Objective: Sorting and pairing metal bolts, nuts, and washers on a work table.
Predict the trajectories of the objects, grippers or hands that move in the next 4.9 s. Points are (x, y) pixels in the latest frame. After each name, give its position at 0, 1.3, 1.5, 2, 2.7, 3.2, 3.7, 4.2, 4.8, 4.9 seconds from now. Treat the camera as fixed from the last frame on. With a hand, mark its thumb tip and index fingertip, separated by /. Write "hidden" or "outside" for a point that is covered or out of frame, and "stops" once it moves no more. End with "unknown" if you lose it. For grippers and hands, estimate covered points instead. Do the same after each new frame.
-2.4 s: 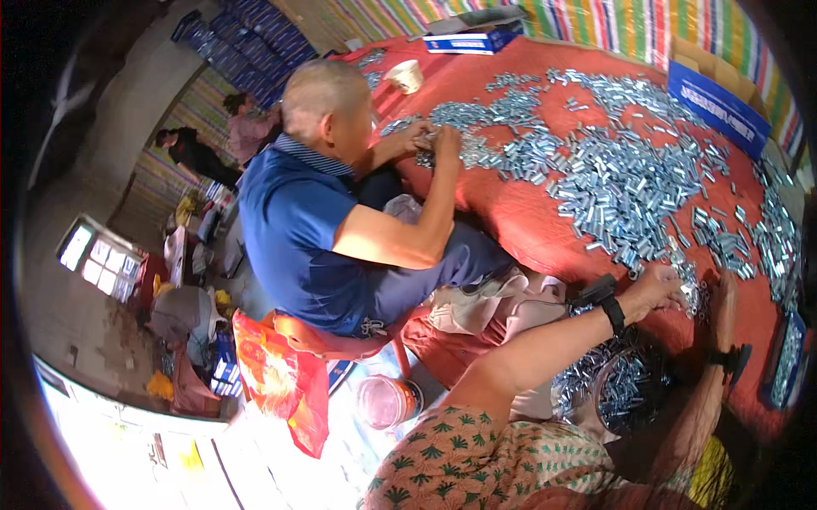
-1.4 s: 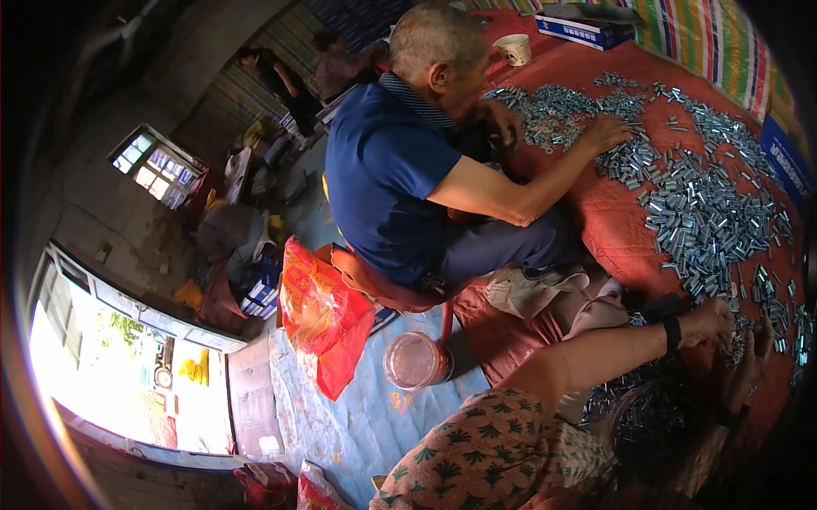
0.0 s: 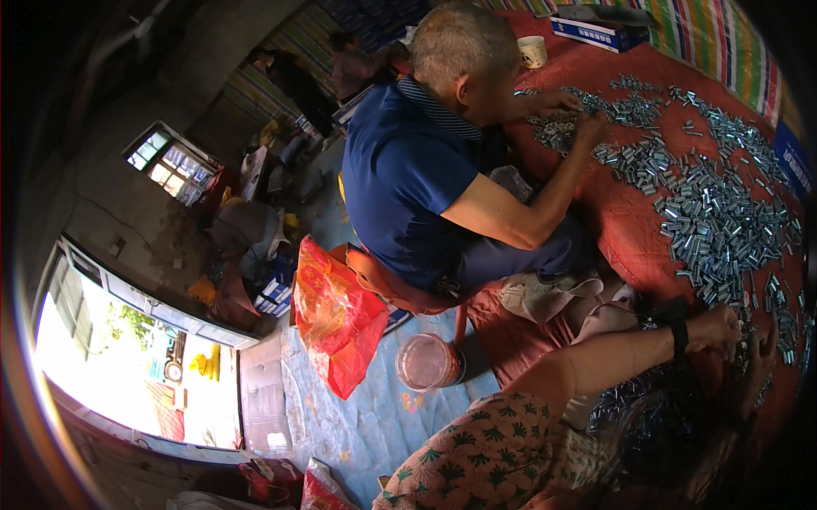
silver sleeve anchor bolt: hidden (734, 338) (740, 322) hidden hidden hidden hidden hidden hidden hidden
left hand: (739, 332)/(734, 336) (732, 336)/(728, 340) (733, 323)/(730, 326) (730, 316)/(730, 311) (709, 362)/(706, 357) outside outside outside (607, 457)/(620, 448) (619, 414)/(631, 408)
right hand: (748, 340)/(764, 312) (745, 332)/(766, 307) (747, 331)/(764, 310) (740, 338)/(751, 319) (768, 346)/(776, 323) (767, 366)/(775, 347) (755, 381)/(765, 360) (752, 389)/(763, 367) (761, 389)/(772, 367) (761, 389)/(773, 367)

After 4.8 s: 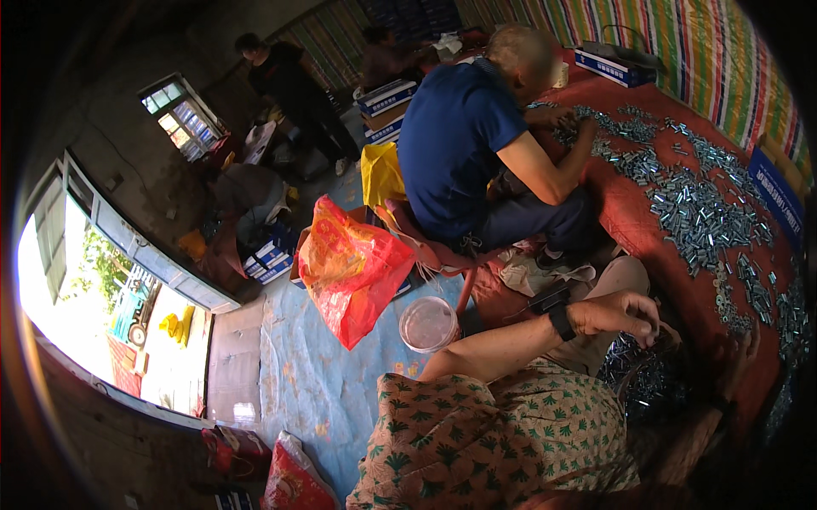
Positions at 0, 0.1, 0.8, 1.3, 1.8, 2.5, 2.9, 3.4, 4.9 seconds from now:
left hand: (646, 335)/(650, 337) (641, 316)/(646, 320) (614, 299)/(622, 310) (613, 298)/(620, 308) (626, 301)/(632, 310) (619, 285)/(629, 288) stops
right hand: (745, 333)/(752, 320) (745, 333)/(753, 319) (739, 328)/(745, 314) (734, 327)/(740, 313) (734, 325)/(741, 310) (722, 321)/(728, 306) (723, 323)/(726, 308) (717, 322)/(723, 307) (713, 322)/(717, 306)

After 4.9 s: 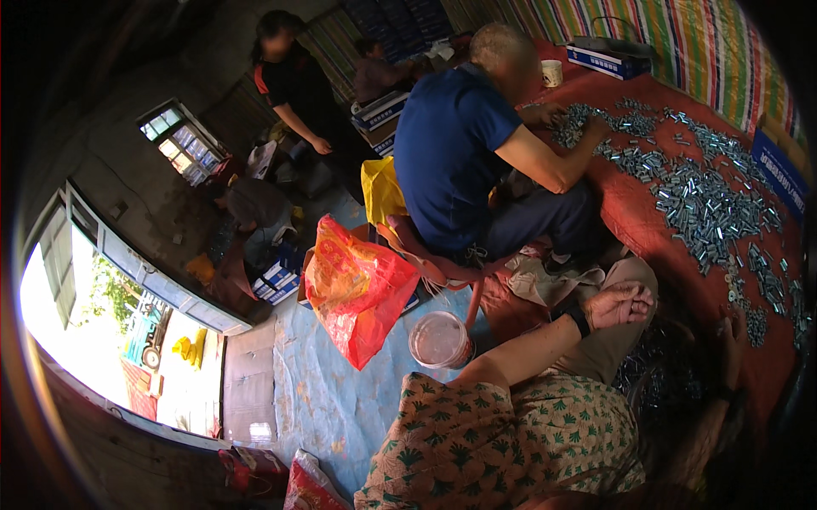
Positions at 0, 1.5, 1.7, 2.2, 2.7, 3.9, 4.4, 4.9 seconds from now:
left hand: (635, 288)/(642, 290) (637, 290)/(646, 294) (649, 293)/(658, 293) (679, 256)/(679, 253) (698, 280)/(706, 252) (731, 238)/(731, 234) (738, 208)/(735, 207) (733, 253)/(734, 248)
right hand: (727, 319)/(731, 302) (726, 323)/(730, 309) (707, 290)/(709, 287) (734, 308)/(737, 295) (731, 291)/(733, 282) (721, 289)/(723, 277) (716, 289)/(718, 278) (713, 290)/(716, 279)

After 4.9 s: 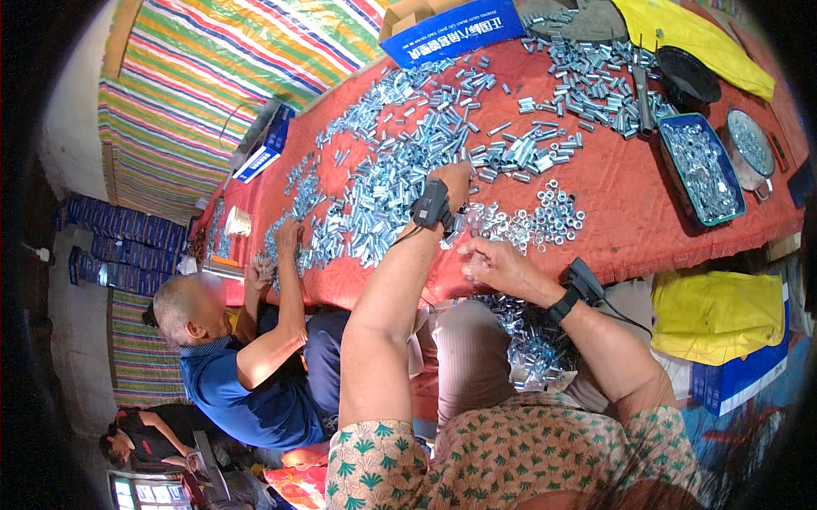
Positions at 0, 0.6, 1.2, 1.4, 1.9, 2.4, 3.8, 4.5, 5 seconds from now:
bunch of silver sleeve bolts: hidden hidden (428, 167) (421, 169) hidden hidden (429, 153) (422, 175) (417, 193)
left hand: (467, 181)/(464, 174) (477, 166)/(461, 171) (423, 151)/(432, 148) (421, 144)/(425, 148) (444, 173)/(452, 156) (443, 177)/(447, 167) (422, 131)/(429, 137) (461, 157)/(446, 154) (408, 164)/(419, 162)
right hand: (470, 269)/(463, 255) (466, 273)/(460, 257) (465, 280)/(462, 267) (464, 282)/(459, 269) (467, 288)/(458, 276) (461, 299)/(460, 288) (471, 313)/(469, 303) (472, 313)/(470, 302) (475, 261)/(468, 250)

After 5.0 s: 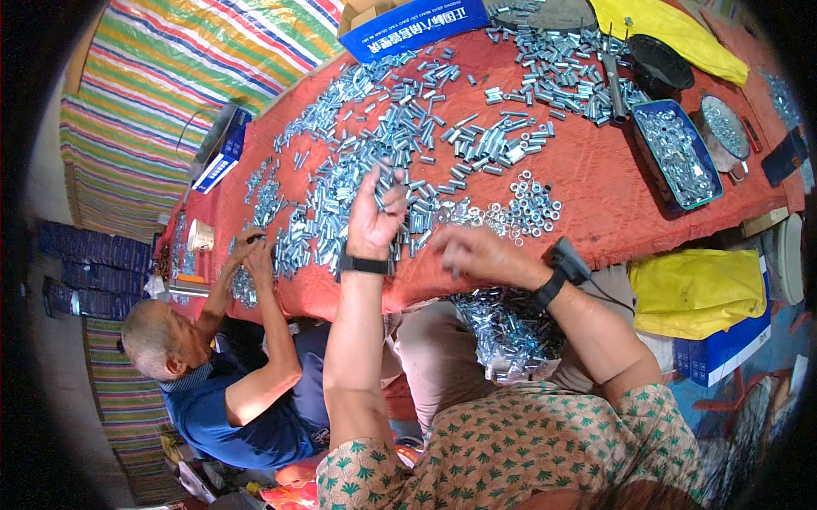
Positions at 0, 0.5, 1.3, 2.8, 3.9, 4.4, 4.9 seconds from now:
bunch of silver sleeve bolts: (386, 193) (422, 235) (437, 238) (441, 241) (446, 244) (453, 242) (456, 242)
left hand: (375, 163)/(387, 160) (435, 228)/(438, 227) (456, 238)/(457, 237) (456, 233)/(461, 230) (460, 236)/(466, 238) (468, 236)/(474, 241) (469, 233)/(475, 238)
right hand: (452, 260)/(444, 249) (506, 166)/(505, 164) (482, 210)/(473, 204) (473, 211)/(471, 206) (488, 213)/(491, 211) (486, 219)/(485, 214) (521, 205)/(520, 199)

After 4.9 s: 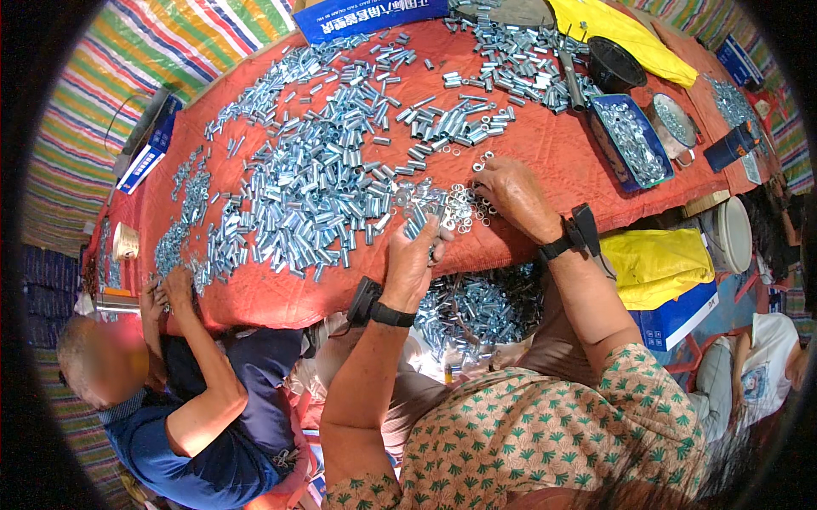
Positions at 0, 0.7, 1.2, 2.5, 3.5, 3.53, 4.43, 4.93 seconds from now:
bunch of silver sleeve bolts: (416, 226) (418, 228) (421, 231) (409, 236) (415, 241) (415, 241) (419, 246) (428, 239)
silver sleeve anchor bolt: (434, 217) (439, 216) (450, 220) (435, 226) (440, 231) (441, 232) (445, 245) hidden
small silver hex nut: hidden (448, 196) (462, 207) (441, 213) (443, 219) (444, 220) (450, 236) hidden
left hand: (431, 215)/(436, 221) (435, 218)/(441, 221) (441, 228)/(444, 231) (430, 231)/(435, 235) (431, 234)/(433, 239) (431, 235)/(434, 239) (439, 248)/(440, 253) (448, 244)/(452, 245)
right hand: (482, 186)/(481, 180) (456, 197)/(456, 193) (465, 214)/(452, 202) (443, 217)/(427, 168) (443, 216)/(438, 165) (442, 215)/(439, 165) (448, 200)/(441, 154) (511, 163)/(502, 130)

